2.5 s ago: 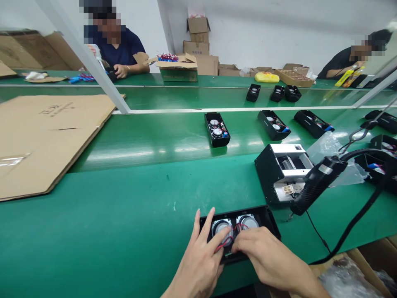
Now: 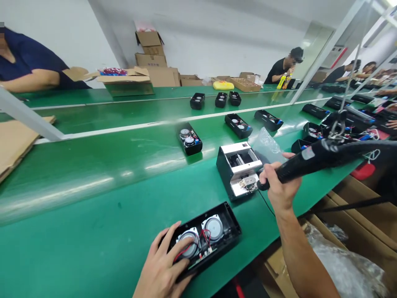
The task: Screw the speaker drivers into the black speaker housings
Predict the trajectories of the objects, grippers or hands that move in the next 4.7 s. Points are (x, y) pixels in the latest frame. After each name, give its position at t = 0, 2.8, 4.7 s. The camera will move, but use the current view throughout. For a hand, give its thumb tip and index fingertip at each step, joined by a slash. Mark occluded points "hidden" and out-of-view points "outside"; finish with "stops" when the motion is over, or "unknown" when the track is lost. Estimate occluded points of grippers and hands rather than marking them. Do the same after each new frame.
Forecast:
black speaker housing with two drivers: (203, 238) (201, 240) (192, 244)
black electric screwdriver: (304, 162) hidden (264, 224)
left hand: (197, 265)/(188, 270) (196, 271)/(186, 270) (206, 258)/(202, 262)

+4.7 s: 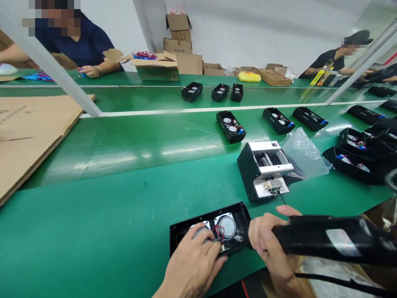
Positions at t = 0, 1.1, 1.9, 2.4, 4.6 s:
black speaker housing with two drivers: (211, 233) (208, 234) (214, 237) (213, 238) (214, 245)
black electric screwdriver: (310, 237) (364, 236) (332, 193) (336, 272) hidden
left hand: (224, 251)/(220, 253) (235, 232)/(232, 236) (210, 246)/(217, 252) (213, 248)/(218, 255) (268, 178)/(271, 183)
right hand: (264, 229)/(278, 211) (324, 230)/(331, 214) (299, 191)/(304, 177) (285, 262)/(292, 247) unknown

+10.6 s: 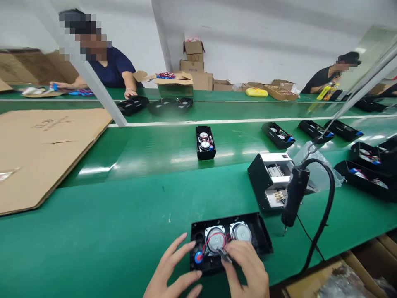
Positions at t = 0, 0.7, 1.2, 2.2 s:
black speaker housing with two drivers: (230, 242) (232, 242) (232, 242) (230, 223)
right hand: (232, 259)/(223, 256) (242, 259)/(223, 262) (235, 264)/(220, 262) (226, 242)/(222, 235)

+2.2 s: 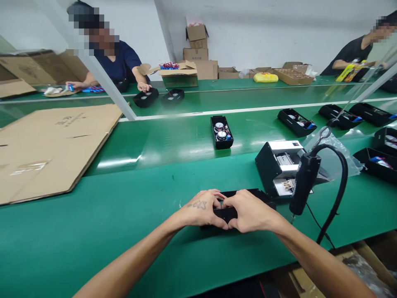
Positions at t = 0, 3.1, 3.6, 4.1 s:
black speaker housing with two drivers: (236, 209) (241, 220) (245, 219) (235, 220)
black electric screwdriver: (305, 183) hidden hidden outside
left hand: (226, 231)/(211, 222) (238, 241)/(236, 235) (239, 239)/(241, 232) (229, 244)/(221, 241)

